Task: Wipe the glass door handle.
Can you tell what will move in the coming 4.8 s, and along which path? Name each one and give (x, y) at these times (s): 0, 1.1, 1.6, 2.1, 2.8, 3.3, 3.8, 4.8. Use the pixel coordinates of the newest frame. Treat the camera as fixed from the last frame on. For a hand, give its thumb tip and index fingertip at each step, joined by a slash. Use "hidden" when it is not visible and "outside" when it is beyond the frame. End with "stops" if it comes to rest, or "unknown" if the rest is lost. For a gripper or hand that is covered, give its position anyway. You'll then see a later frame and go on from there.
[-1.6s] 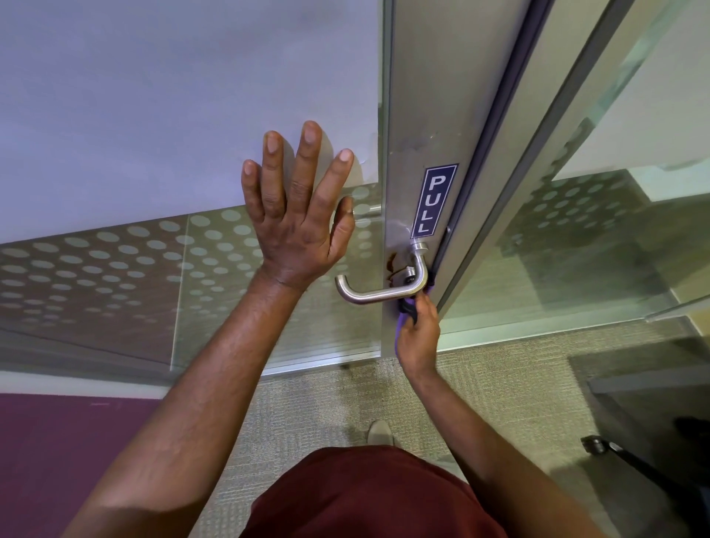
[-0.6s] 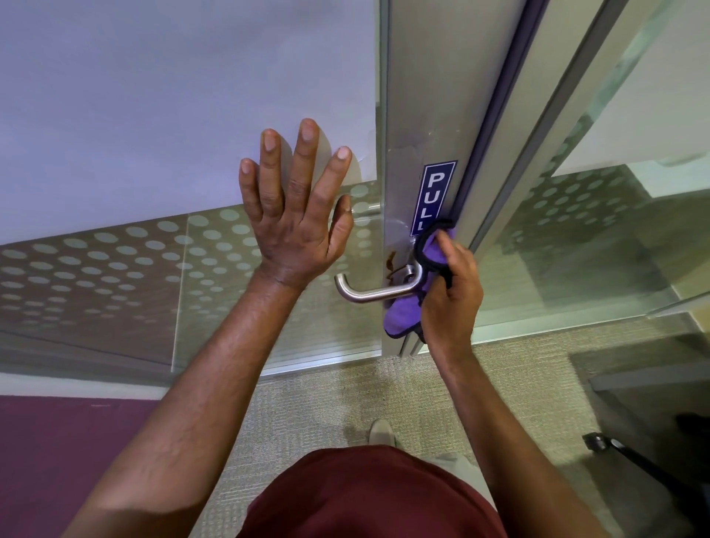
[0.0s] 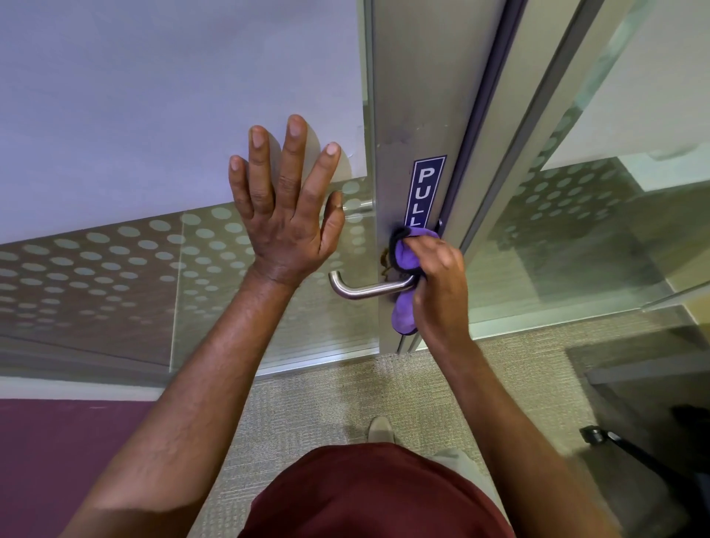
purple towel with black trim: (408, 266) (413, 320) (405, 303) (362, 326) (395, 279) (392, 268) (391, 274) (387, 274)
right hand: (428, 266)/(416, 238) (444, 317)/(439, 280) (402, 316)/(413, 285) (373, 310)/(382, 285) (366, 303)/(377, 271) (358, 287)/(363, 260) (360, 288)/(365, 264) (371, 291)/(358, 264)

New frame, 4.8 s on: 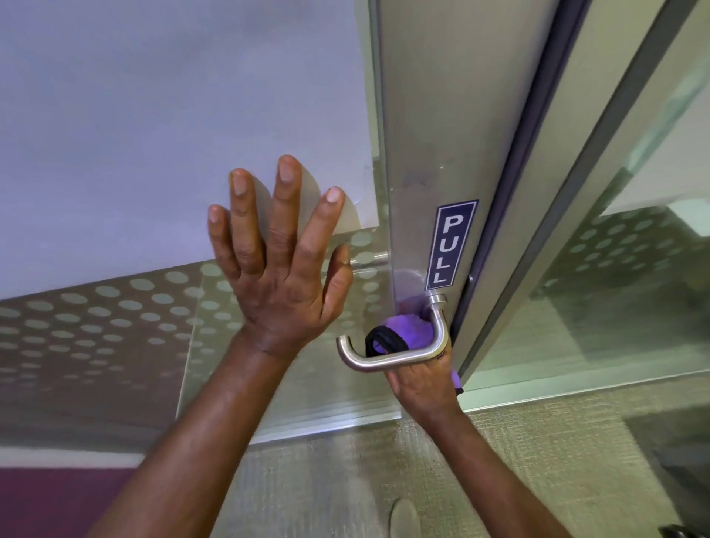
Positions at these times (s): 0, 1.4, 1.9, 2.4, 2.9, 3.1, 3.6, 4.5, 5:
purple towel with black trim: (408, 336) (407, 329) (401, 305) (400, 311) (399, 311) (402, 316) (401, 321) (390, 364) (402, 361)
right hand: (390, 355)/(373, 324) (367, 348)/(377, 326) (359, 332)/(389, 304) (359, 331)/(391, 307) (359, 334)/(388, 308) (366, 341)/(384, 312) (367, 339)/(378, 313) (385, 375)/(406, 341) (392, 383)/(423, 351)

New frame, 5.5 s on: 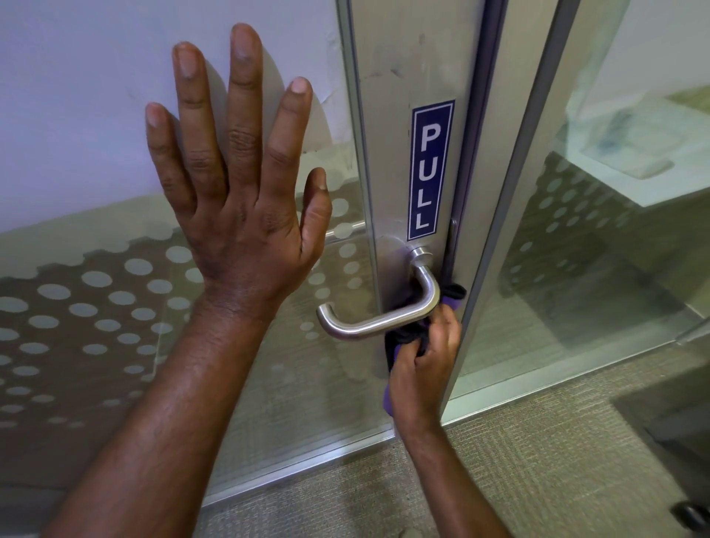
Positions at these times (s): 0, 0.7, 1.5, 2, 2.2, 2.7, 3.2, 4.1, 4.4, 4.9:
purple towel with black trim: (413, 335) (403, 298) (443, 371) (411, 283) (388, 295) (364, 312) (406, 249) (436, 342) (478, 363) (513, 395)
left hand: (298, 163)/(268, 87) (297, 166)/(268, 86) (305, 170)/(282, 86) (306, 171)/(280, 89) (305, 170)/(278, 87) (305, 172)/(273, 78) (308, 172)/(276, 80) (305, 171)/(277, 78) (303, 174)/(278, 78) (408, 247)/(382, 200)
right hand: (416, 343)/(417, 304) (406, 319)/(397, 292) (475, 356)/(478, 301) (426, 301)/(406, 277) (397, 330)/(378, 299) (385, 364)/(337, 321) (415, 275)/(382, 240) (462, 286)/(423, 240) (476, 304)/(441, 266) (580, 297)/(532, 242)

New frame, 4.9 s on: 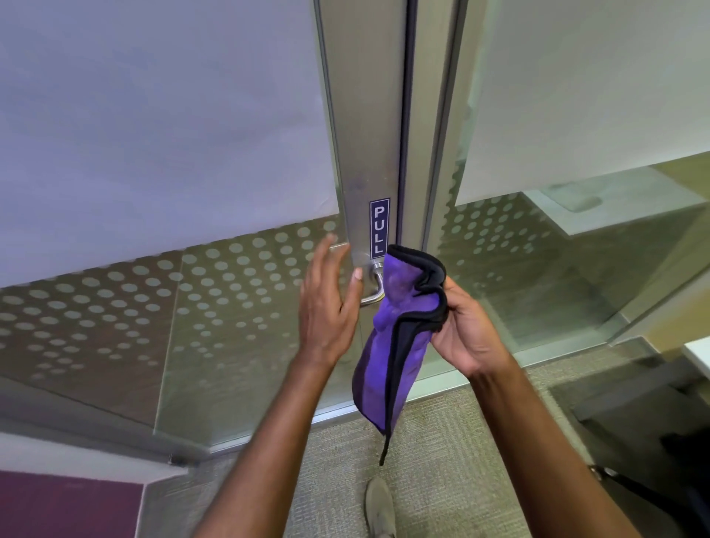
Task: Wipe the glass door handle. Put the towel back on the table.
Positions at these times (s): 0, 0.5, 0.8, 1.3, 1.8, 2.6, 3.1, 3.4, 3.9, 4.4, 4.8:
purple towel with black trim: (397, 333) (439, 357) (410, 400) (407, 394) (436, 398) (553, 360) (690, 369) outside outside outside outside
left hand: (357, 269)/(350, 246) (425, 345)/(421, 360) (404, 327)/(416, 336) (391, 351)/(388, 359) (412, 359)/(385, 331) (537, 321)/(528, 318) (684, 321)/(678, 338) outside outside outside outside
right hand: (426, 294)/(413, 270) (478, 296)/(445, 293) (468, 351)/(419, 362) (426, 375)/(421, 366) (488, 368)/(505, 351) (614, 345)/(607, 343) outside outside outside outside outside

